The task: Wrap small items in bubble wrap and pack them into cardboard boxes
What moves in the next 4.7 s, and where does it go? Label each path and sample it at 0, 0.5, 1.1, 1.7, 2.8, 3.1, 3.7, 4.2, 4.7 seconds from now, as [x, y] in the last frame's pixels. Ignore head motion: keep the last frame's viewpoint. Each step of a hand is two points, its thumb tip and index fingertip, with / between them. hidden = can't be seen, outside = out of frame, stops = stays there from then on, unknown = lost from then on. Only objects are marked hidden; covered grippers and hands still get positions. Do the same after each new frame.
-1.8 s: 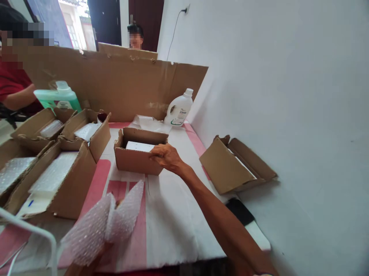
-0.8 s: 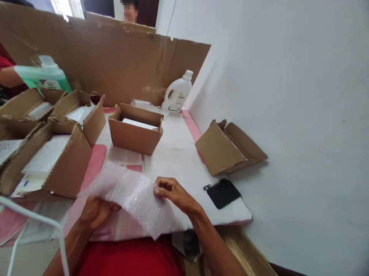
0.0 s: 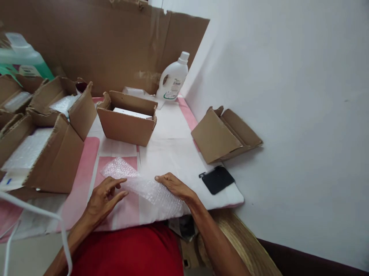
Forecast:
bubble wrap sheet: [141, 186] [146, 193] [135, 204] [133, 211] [132, 222] [131, 214] [123, 218] [131, 192] [138, 182]
left hand: [126, 191]/[126, 179] [128, 187]/[124, 189] [126, 194]/[121, 200] [122, 199]/[122, 206] [111, 227]/[113, 234] [102, 217]/[113, 213] [92, 203]/[90, 202] [105, 180]/[99, 163] [109, 200]/[104, 176]
right hand: [155, 177]/[168, 184] [160, 172]/[163, 175] [146, 193]/[144, 193] [146, 197]/[143, 199] [153, 221]/[152, 223] [150, 216]/[158, 218] [164, 187]/[164, 191] [157, 160]/[158, 154] [105, 197]/[115, 169]

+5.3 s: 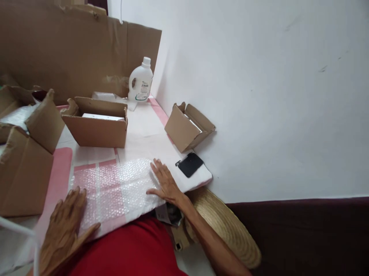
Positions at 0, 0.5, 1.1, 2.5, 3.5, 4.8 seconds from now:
bubble wrap sheet: [112, 192] [112, 203] [114, 191] [118, 189] [115, 190] [138, 184]
left hand: [94, 221]/[85, 194] [60, 239]/[70, 223] [73, 202]/[71, 202] [109, 216]/[114, 198] [109, 215]/[114, 199] [139, 189]/[135, 193]
right hand: [145, 193]/[150, 166] [158, 202]/[152, 193] [156, 186]/[157, 191] [160, 189]/[156, 183] [117, 208]/[111, 200] [118, 216]/[111, 210]

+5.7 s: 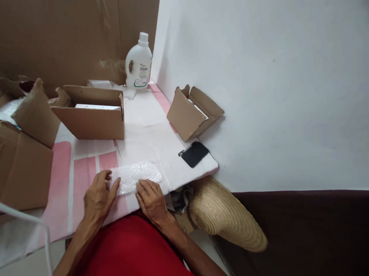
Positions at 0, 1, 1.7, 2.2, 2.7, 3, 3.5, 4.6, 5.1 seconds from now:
open cardboard box with white item: [91, 115] [91, 115] [91, 115] [91, 115] [91, 115] [91, 115] [85, 112] [118, 124] [73, 127]
bubble wrap sheet: [134, 176] [138, 173] [135, 176] [118, 115] [81, 104] [77, 102] [80, 101] [113, 123] [67, 123]
left hand: [120, 179]/[115, 175] [136, 193]/[142, 178] [133, 194]/[140, 185] [96, 144]/[82, 125] [85, 131]/[76, 115] [85, 130]/[77, 114] [76, 125]/[55, 109] [127, 166]/[96, 150] [114, 163]/[76, 154]
right hand: [138, 193]/[135, 184] [139, 186]/[138, 190] [140, 188]/[139, 172] [128, 120]/[125, 118] [94, 116]/[91, 114] [82, 97]/[85, 102] [91, 95]/[87, 90] [149, 115]/[144, 112] [86, 92]/[78, 103]

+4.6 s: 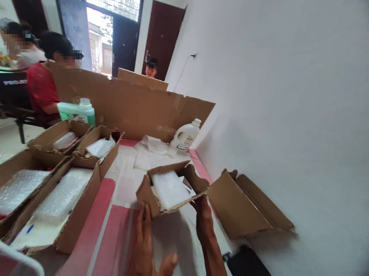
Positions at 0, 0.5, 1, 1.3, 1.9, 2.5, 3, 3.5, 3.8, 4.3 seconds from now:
open cardboard box with white item: [172, 190] [134, 176] [121, 155] stops
open cardboard box with printed carton: [248, 207] [248, 207] [248, 207] [248, 207] [244, 202] [180, 183] [164, 188] stops
bubble wrap sheet: [170, 189] [134, 172] [121, 151] stops
bubble wrap sheet: [151, 159] [151, 159] [151, 159] [151, 159] [153, 151] [136, 205] outside outside outside outside
left hand: [169, 248]/[146, 209] [151, 230]/[128, 205] [135, 191]/[120, 175] [140, 203]/[130, 184] [157, 161]/[154, 157] [116, 233]/[114, 228] [103, 267]/[100, 259] outside [120, 248]/[112, 257] [116, 244]/[105, 270]
right hand: [204, 194]/[193, 183] [157, 153]/[141, 153] [141, 139]/[132, 141] [153, 157]/[156, 151] [232, 187]/[232, 187] [173, 185]/[172, 187] [158, 191]/[156, 186] outside outside outside

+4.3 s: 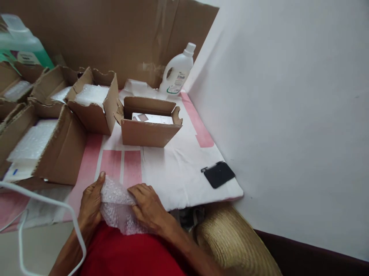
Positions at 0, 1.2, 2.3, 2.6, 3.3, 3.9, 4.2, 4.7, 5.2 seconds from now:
bubble wrap sheet: [120, 207] [152, 179] [143, 195] [143, 198] [142, 186] [140, 195] [142, 194] [144, 193] [145, 193]
left hand: [106, 173]/[103, 189] [131, 196]/[129, 175] [112, 218]/[122, 199] [105, 207]/[114, 200] [112, 201]/[109, 199] [109, 209]/[106, 207] [111, 204]/[105, 207] [123, 212]/[133, 204] [124, 212]/[132, 203]
right hand: [132, 205]/[126, 195] [117, 192]/[123, 167] [175, 208]/[166, 192] [177, 203]/[169, 196] [174, 188]/[174, 195] [175, 195]/[174, 202] [173, 191]/[175, 200] [177, 191]/[175, 196] [156, 209]/[165, 187]

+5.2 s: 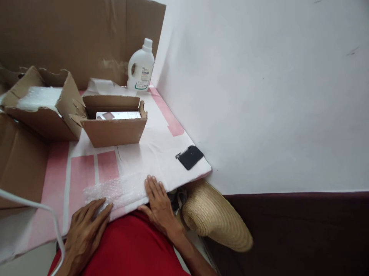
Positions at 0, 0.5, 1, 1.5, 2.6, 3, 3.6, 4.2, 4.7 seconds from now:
bubble wrap sheet: [121, 192] [122, 190] [123, 191] [141, 182] [138, 184] [145, 182] [152, 179] [148, 184] [145, 178]
left hand: [104, 217]/[112, 206] [100, 218]/[105, 206] [96, 213]/[88, 222] [137, 193]/[129, 200] [122, 192]/[110, 181] [137, 191]/[127, 179] [145, 191]/[152, 176] [145, 196]/[152, 179] [139, 180]/[144, 182]
right hand: [138, 204]/[143, 181] [123, 217]/[120, 202] [120, 217]/[119, 202] [122, 218]/[123, 207] [134, 206]/[137, 191] [145, 197]/[140, 193] [153, 189]/[163, 173] [141, 193]/[151, 171] [149, 184]/[146, 180]

